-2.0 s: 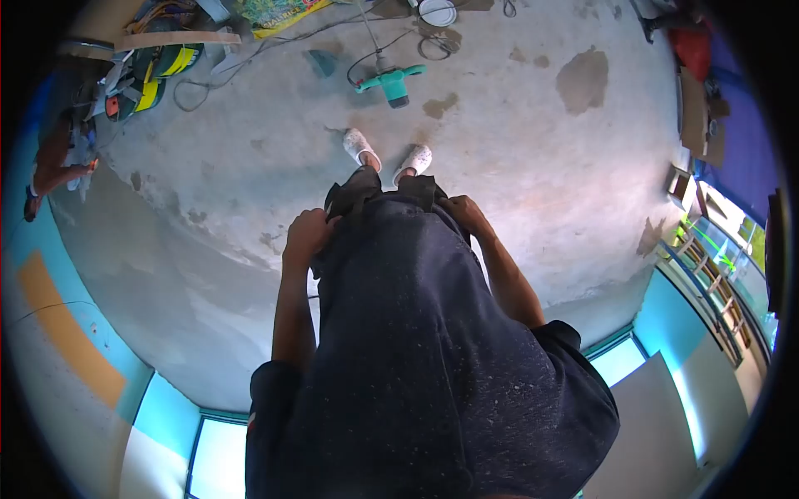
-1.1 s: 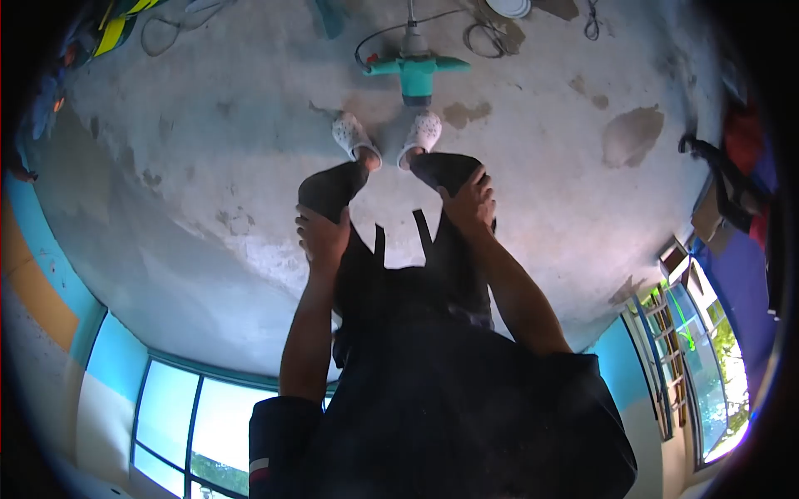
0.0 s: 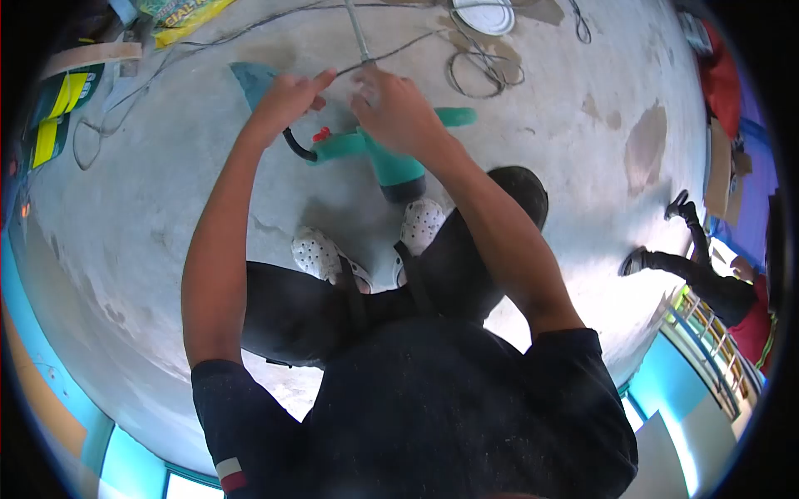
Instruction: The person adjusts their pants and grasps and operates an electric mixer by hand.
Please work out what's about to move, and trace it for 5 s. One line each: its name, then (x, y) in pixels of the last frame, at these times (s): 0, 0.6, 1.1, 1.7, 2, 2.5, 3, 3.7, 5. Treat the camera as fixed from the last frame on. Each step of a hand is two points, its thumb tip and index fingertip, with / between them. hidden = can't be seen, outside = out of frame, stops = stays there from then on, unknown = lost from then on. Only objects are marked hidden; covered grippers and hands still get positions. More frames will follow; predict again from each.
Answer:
left hand: (332, 74)/(323, 103) (317, 148)/(312, 133) (290, 187)/(288, 143) (292, 185)/(310, 154) (272, 194)/(284, 151) (308, 189)/(309, 140) (313, 179)/(305, 147) (313, 180)/(302, 154) (348, 160)/(338, 134)
right hand: (349, 104)/(366, 84) (464, 30)/(450, 29) (546, 63)/(521, 58) (350, 108)/(360, 89) (330, 129)/(337, 115) (343, 143)/(344, 119) (335, 153)/(329, 146) (334, 159)/(330, 145) (326, 244)/(326, 237)

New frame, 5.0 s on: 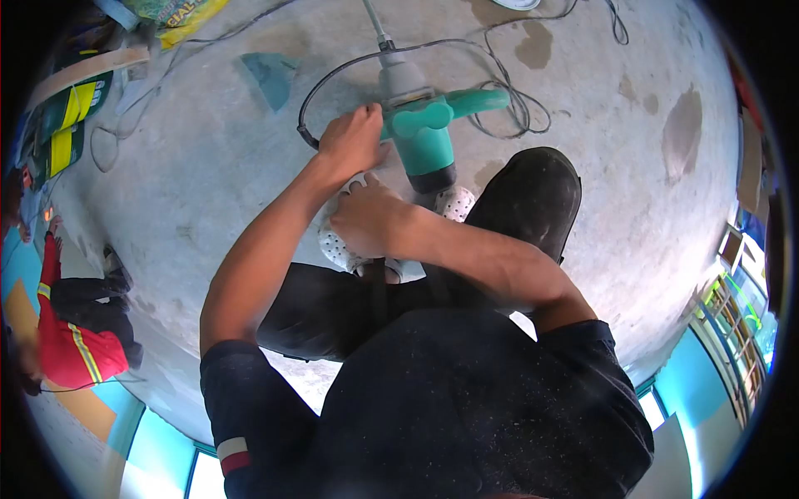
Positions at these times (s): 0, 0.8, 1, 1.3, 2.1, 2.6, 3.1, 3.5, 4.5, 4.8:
green electric paddle mixer with power cord: (417, 122) (417, 126) (418, 124) (416, 118) (419, 122) (419, 123) (415, 128) (400, 132) (422, 117) (424, 115)
left hand: (381, 145)/(369, 116) (366, 139)/(368, 135) (367, 138)/(368, 135) (372, 139)/(370, 133) (369, 142)/(371, 138) (371, 142)/(371, 138) (370, 147)/(364, 141) (351, 149)/(348, 146) (376, 136)/(373, 136) (375, 139)/(374, 137)
right hand: (358, 237)/(359, 229) (358, 223)/(359, 216) (357, 223)/(357, 218) (386, 190)/(387, 158) (458, 118)/(458, 109) (459, 117)/(459, 110) (450, 120)/(448, 113) (430, 127)/(428, 119) (457, 116)/(460, 109) (456, 118)/(462, 109)

